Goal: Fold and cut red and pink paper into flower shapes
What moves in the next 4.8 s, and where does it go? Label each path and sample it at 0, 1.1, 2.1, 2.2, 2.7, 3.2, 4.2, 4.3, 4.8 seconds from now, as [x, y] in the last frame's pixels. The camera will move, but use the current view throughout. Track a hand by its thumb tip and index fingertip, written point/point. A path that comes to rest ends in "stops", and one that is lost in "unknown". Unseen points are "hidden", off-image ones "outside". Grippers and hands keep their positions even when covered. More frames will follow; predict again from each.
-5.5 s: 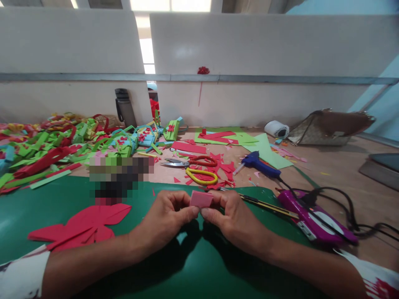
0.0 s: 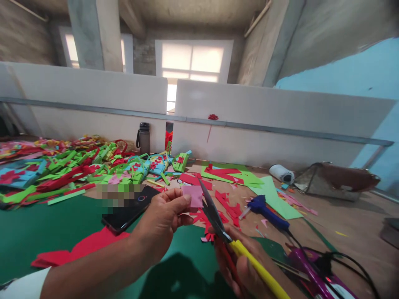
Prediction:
folded pink paper: [193, 197] [198, 191] stops
left hand: [195, 195]/[190, 198] [200, 190]/[198, 194] [200, 190]/[197, 193] [200, 189]/[198, 193] [199, 191]/[197, 193] [200, 191]/[199, 192] [201, 191]/[198, 194] [201, 191]/[198, 194] [201, 191]/[196, 196]

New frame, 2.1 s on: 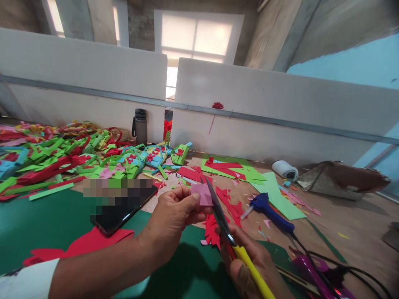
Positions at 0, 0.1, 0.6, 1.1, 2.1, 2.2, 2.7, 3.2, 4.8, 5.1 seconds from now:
folded pink paper: [202, 195] [202, 195] [202, 195] [202, 195] [203, 196] [203, 196] [202, 197] [201, 199] [200, 204] [198, 205]
scissors with yellow and red handles: [234, 245] [234, 245] [234, 245] [234, 243] [234, 245] [235, 245] [235, 246] [238, 248] [246, 258] [245, 258]
left hand: [203, 194]/[200, 198] [203, 193]/[201, 197] [202, 195]/[199, 198] [204, 195]/[202, 196] [204, 195]/[201, 198] [204, 196]/[201, 198] [205, 196]/[198, 201] [205, 197]/[196, 202] [204, 204]/[196, 208] [202, 195]/[196, 203]
right hand: [234, 263]/[214, 242] [234, 263]/[214, 244] [233, 259]/[215, 244] [228, 256]/[215, 244] [230, 258]/[215, 242] [228, 258]/[214, 242] [230, 258]/[215, 240] [230, 261]/[215, 245] [248, 274]/[223, 260] [237, 270]/[218, 249]

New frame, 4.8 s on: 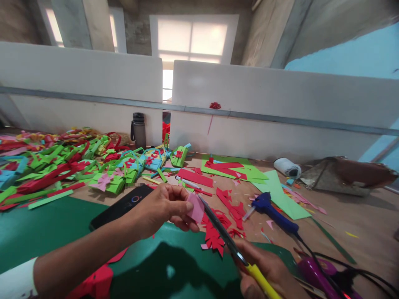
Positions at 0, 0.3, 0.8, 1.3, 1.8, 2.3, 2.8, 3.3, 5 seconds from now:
folded pink paper: [196, 208] [195, 208] [196, 214] stops
left hand: [200, 208]/[192, 211] [198, 199]/[193, 207] [199, 205]/[197, 212] stops
right hand: [247, 282]/[223, 265] [237, 276]/[218, 253] [226, 271]/[220, 259] [231, 276]/[223, 271] [229, 282]/[219, 264] [228, 281]/[218, 263] [231, 288]/[224, 267] [233, 285]/[223, 271] [232, 279]/[217, 265]

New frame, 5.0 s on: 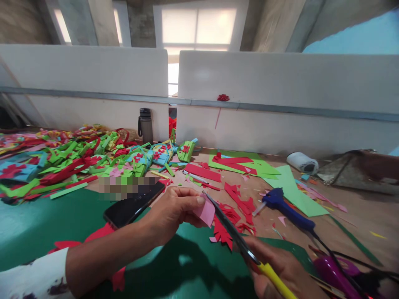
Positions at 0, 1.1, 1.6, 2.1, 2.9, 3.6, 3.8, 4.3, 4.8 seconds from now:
folded pink paper: [205, 210] [206, 211] [206, 212] [214, 217] [223, 253] [219, 235] [218, 238] stops
scissors with yellow and red handles: [257, 262] hidden hidden hidden [243, 235] [272, 266] [270, 268] [269, 272] [266, 273]
left hand: [209, 201]/[207, 209] [209, 201]/[208, 208] [208, 201]/[207, 209] [213, 207]/[208, 224] [226, 243]/[219, 253] [214, 224]/[212, 230] [214, 228]/[212, 231] [217, 228]/[214, 239] [215, 229]/[214, 234]

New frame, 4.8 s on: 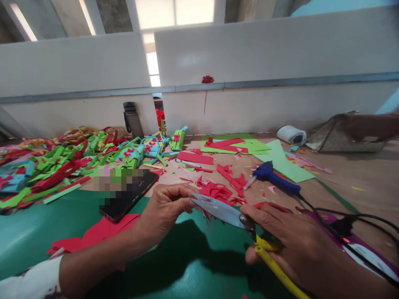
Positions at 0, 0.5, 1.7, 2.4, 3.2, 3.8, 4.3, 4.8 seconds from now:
folded pink paper: [202, 209] [201, 208] [206, 212] [202, 208] [184, 175] stops
scissors with yellow and red handles: [252, 233] [252, 232] [238, 195] [240, 198] [236, 219] [231, 223] stops
left hand: [201, 202]/[200, 206] [200, 202]/[200, 212] [205, 201]/[200, 209] [208, 208]/[200, 218] [189, 175]/[190, 173] stops
right hand: [248, 242]/[241, 212] [244, 247]/[241, 211] [221, 217]/[221, 184] [220, 214]/[226, 203] [237, 231]/[214, 220] [233, 242]/[216, 225] [229, 241]/[217, 226] [228, 240]/[218, 226]

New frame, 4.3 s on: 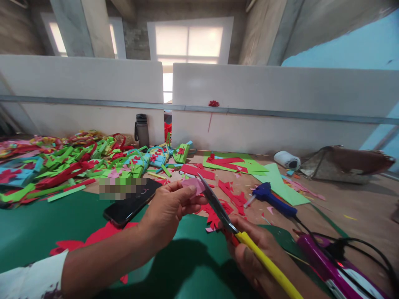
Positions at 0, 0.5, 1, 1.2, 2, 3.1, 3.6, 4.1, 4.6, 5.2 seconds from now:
folded pink paper: [194, 186] [194, 186] [195, 187] [195, 187] [197, 190] [223, 237] [219, 241] [220, 235] [230, 228] [226, 234]
scissors with yellow and red handles: [236, 233] [237, 233] [237, 235] [237, 235] [238, 214] [235, 215] [228, 229] [235, 213] [244, 217] [240, 213]
left hand: [197, 187]/[197, 186] [198, 188]/[197, 186] [199, 189]/[197, 188] [200, 189]/[198, 187] [201, 193]/[200, 193] [224, 242]/[221, 217] [234, 251]/[230, 239] [221, 228]/[224, 246] [226, 232]/[224, 209] [218, 221]/[219, 211]
right hand: [238, 245]/[222, 236] [237, 244]/[223, 237] [234, 244]/[221, 241] [233, 246]/[221, 242] [222, 232]/[226, 214] [219, 234]/[221, 210] [218, 242]/[220, 202] [224, 235]/[230, 217] [229, 223]/[228, 223] [226, 227]/[221, 226]

